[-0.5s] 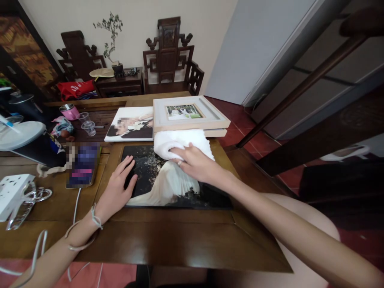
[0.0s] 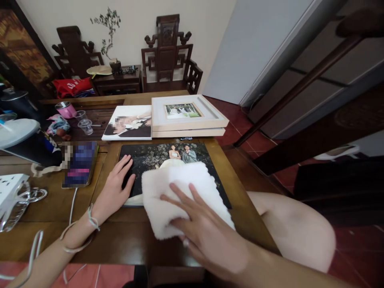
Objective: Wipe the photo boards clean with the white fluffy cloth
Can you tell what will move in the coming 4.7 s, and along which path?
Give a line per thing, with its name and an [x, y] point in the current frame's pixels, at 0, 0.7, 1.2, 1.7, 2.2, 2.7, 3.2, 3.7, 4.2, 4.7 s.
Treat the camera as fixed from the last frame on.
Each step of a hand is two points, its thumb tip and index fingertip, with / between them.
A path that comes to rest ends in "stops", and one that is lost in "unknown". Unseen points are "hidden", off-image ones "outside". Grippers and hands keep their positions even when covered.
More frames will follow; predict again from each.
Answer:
white fluffy cloth: [183, 197] [176, 194] [162, 148] [171, 213] [152, 157] [172, 178] [139, 144] [197, 152] [195, 155] [209, 178]
left hand: [134, 175]/[136, 160] [134, 175]/[135, 160] [134, 175]/[135, 160] [131, 175]/[135, 160] [123, 171]/[127, 152] [133, 175]/[136, 162] [136, 178]/[138, 165] [136, 178]/[137, 161] stops
right hand: [185, 231]/[165, 228] [171, 226]/[156, 223] [155, 164]/[144, 160] [169, 247]/[156, 245] [146, 179]/[134, 174] [181, 204]/[161, 205] [131, 156]/[124, 156] [203, 172]/[198, 178] [205, 174]/[202, 181] [218, 205]/[208, 209]

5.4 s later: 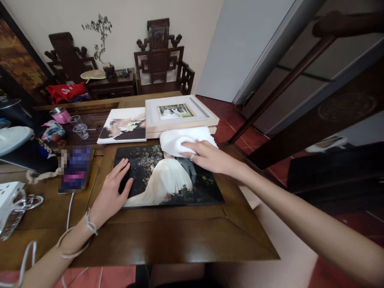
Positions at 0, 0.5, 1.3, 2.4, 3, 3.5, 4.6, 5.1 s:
white fluffy cloth: [187, 142] [209, 211] [197, 198] [179, 194] [169, 172] [163, 163] [159, 154] [170, 188]
left hand: [133, 180]/[134, 164] [133, 179]/[133, 164] [132, 179]/[133, 164] [133, 179]/[133, 164] [132, 179]/[134, 164] [132, 179]/[134, 164] [124, 174]/[127, 158] [128, 178]/[131, 162]
right hand: [190, 155]/[185, 160] [219, 245]/[199, 246] [205, 228]/[188, 232] [184, 227]/[163, 227] [169, 199]/[151, 194] [162, 184]/[145, 181] [151, 175]/[140, 168] [182, 216]/[163, 219]

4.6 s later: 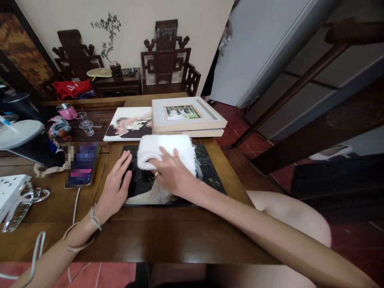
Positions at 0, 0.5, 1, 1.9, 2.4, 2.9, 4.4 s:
white fluffy cloth: [166, 153] [178, 187] [140, 142] [195, 191] [195, 143] [210, 200] [200, 157]
left hand: [131, 171]/[134, 155] [135, 175]/[137, 160] stops
right hand: [158, 173]/[146, 166] [190, 216]/[170, 218] [131, 149]/[126, 150] [208, 218]/[195, 223] [201, 159]/[195, 164] [232, 231]/[215, 237] [202, 177]/[191, 178]

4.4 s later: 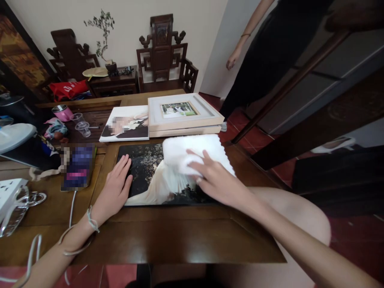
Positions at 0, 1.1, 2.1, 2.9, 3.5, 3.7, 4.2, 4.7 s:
white fluffy cloth: [196, 155] [212, 191] [212, 189] [186, 164] [172, 149] [172, 146] [176, 191] [163, 162]
right hand: [198, 175]/[188, 178] [223, 223]/[215, 229] [224, 220]/[209, 219] [185, 183]/[171, 183] [173, 164]/[159, 166] [168, 160]/[157, 160] [179, 225]/[158, 221] [157, 177]/[143, 172]

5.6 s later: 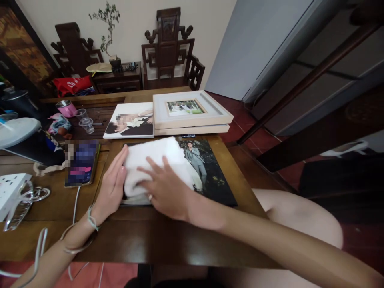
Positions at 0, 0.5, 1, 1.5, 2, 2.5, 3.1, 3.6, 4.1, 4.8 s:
white fluffy cloth: [157, 166] [187, 163] [144, 141] [206, 153] [202, 164] [213, 174] [199, 139] [226, 207] [196, 140] [207, 182]
left hand: [125, 167]/[130, 149] [138, 175]/[140, 158] [138, 174]/[138, 159] [138, 174]/[137, 156] unknown
right hand: [148, 194]/[135, 187] [195, 183]/[179, 183] [131, 148]/[125, 148] [211, 172]/[201, 177] [210, 182]/[197, 186] [218, 201]/[205, 203] [202, 151]/[200, 157] [243, 242]/[227, 244] [198, 151]/[200, 158] [224, 211]/[204, 214]

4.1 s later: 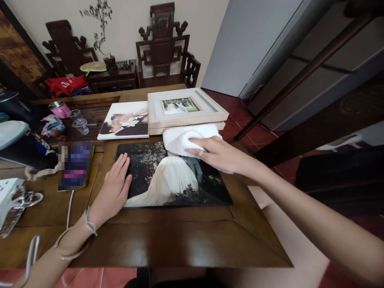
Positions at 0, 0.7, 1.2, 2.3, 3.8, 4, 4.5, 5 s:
white fluffy cloth: [190, 140] [201, 182] [190, 157] [184, 207] [158, 149] [150, 168] [176, 166] [137, 142]
right hand: [192, 151]/[194, 158] [218, 212]/[199, 215] [191, 177]/[178, 178] [186, 249]/[165, 244] [150, 162]/[141, 159] [145, 196]/[131, 190] [184, 185]/[170, 187] [124, 151]/[119, 150]

